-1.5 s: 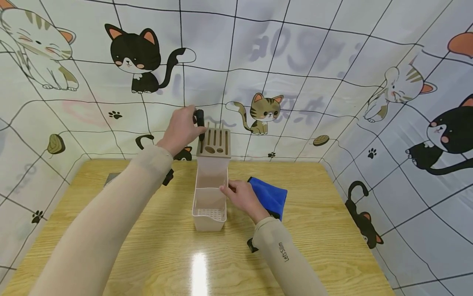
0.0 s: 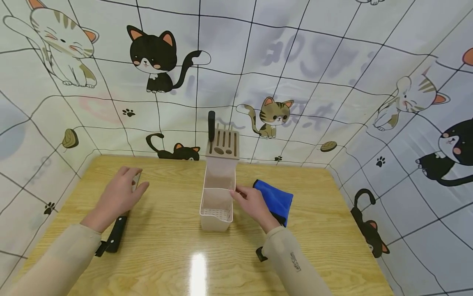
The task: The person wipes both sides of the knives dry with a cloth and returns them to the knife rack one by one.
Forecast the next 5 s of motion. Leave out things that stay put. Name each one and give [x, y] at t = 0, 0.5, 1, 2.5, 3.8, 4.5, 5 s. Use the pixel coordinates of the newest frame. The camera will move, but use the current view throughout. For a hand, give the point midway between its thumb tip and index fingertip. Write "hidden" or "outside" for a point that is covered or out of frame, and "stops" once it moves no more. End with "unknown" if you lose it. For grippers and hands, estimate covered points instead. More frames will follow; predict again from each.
black-handled cleaver: [123, 215] [123, 215] [123, 215] [126, 192] [149, 175] [164, 156] [175, 150]
blue cloth with black edge: [274, 201] [274, 199] [269, 202] [266, 201] [265, 196] [255, 187] [256, 182]
left hand: [147, 176] [131, 189] [128, 201] [125, 222] [143, 203] [161, 194] [170, 192]
right hand: [234, 190] [254, 191] [269, 191] [268, 200] [274, 192] [263, 182] [263, 178]

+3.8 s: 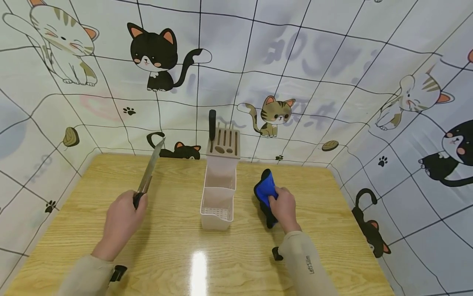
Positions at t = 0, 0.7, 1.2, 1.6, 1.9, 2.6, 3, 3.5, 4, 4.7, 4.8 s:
black-handled cleaver: [149, 174] [158, 152] [171, 145] [183, 142] [196, 146] [219, 155] [220, 157] [217, 158] [221, 162] [224, 158] [224, 158]
blue cloth with black edge: [266, 195] [256, 186] [257, 181] [256, 176] [256, 172] [245, 165] [242, 160] [242, 162] [247, 154] [242, 154] [243, 152]
left hand: [144, 202] [161, 193] [171, 191] [177, 193] [186, 194] [203, 190] [205, 192] [205, 194] stops
right hand: [275, 191] [264, 182] [264, 177] [265, 169] [264, 164] [254, 157] [244, 157] [237, 162] [242, 154] [236, 153] [238, 151]

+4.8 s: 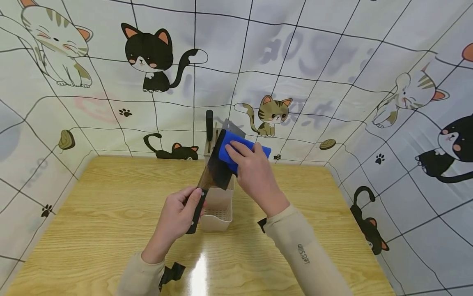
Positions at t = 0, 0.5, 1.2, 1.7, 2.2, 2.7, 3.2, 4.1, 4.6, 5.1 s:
black-handled cleaver: [219, 162] [222, 161] [218, 159] [216, 159] [220, 160] [218, 157] [214, 153] [218, 151] stops
blue cloth with black edge: [240, 153] [247, 140] [235, 153] [237, 153] [251, 143] [247, 152] [237, 165] [234, 166] [232, 171] [231, 177]
left hand: [206, 196] [208, 195] [207, 192] [205, 192] [207, 194] [206, 192] [203, 189] [204, 187] [203, 185] [202, 183]
right hand: [235, 152] [243, 138] [228, 155] [228, 155] [245, 142] [241, 152] [230, 168] [223, 170] [216, 178] [213, 185]

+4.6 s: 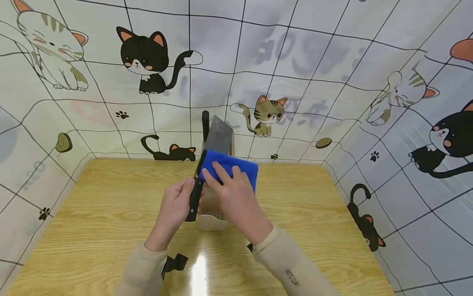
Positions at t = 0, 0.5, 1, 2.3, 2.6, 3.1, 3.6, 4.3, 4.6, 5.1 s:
black-handled cleaver: [215, 147] [213, 149] [220, 150] [224, 163] [224, 166] [226, 167] [222, 164] [217, 159] [219, 162] [223, 165]
blue cloth with black edge: [228, 170] [227, 177] [235, 170] [245, 165] [249, 157] [256, 151] [252, 159] [240, 168] [244, 161] [255, 154]
left hand: [200, 185] [198, 183] [204, 190] [210, 194] [212, 197] [213, 199] [211, 194] [208, 193] [210, 195] [211, 197]
right hand: [213, 178] [209, 184] [219, 174] [235, 167] [240, 159] [247, 152] [242, 161] [231, 171] [237, 164] [247, 155]

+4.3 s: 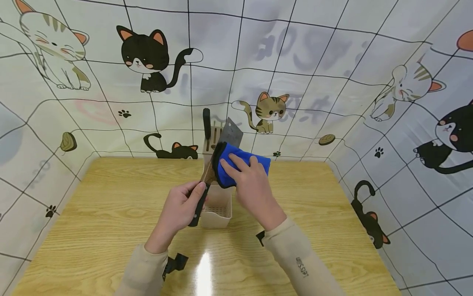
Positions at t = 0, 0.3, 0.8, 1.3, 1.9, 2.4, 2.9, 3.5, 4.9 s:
blue cloth with black edge: [241, 165] [245, 159] [256, 151] [246, 166] [240, 174] [244, 170] [251, 159] [255, 153] [249, 158]
right hand: [232, 168] [238, 161] [248, 153] [238, 168] [231, 180] [238, 171] [250, 157] [257, 148] [244, 158]

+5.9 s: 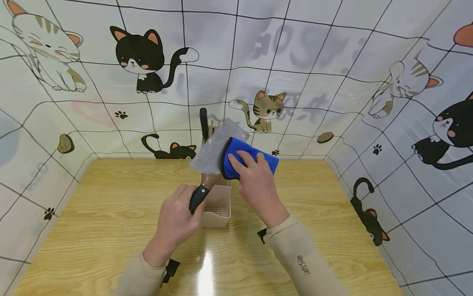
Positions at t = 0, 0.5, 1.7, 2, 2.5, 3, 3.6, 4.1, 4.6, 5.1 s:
black-handled cleaver: [215, 153] [219, 155] [223, 162] stops
blue cloth with black edge: [248, 160] [244, 169] [262, 150] [261, 151] [248, 159] [236, 165] [233, 165] [239, 162] [250, 152] [257, 150]
left hand: [204, 197] [208, 197] [210, 204] stops
right hand: [239, 163] [234, 174] [256, 151] [252, 153] [236, 162] [224, 171] [220, 177] [231, 164] [244, 152] [250, 148]

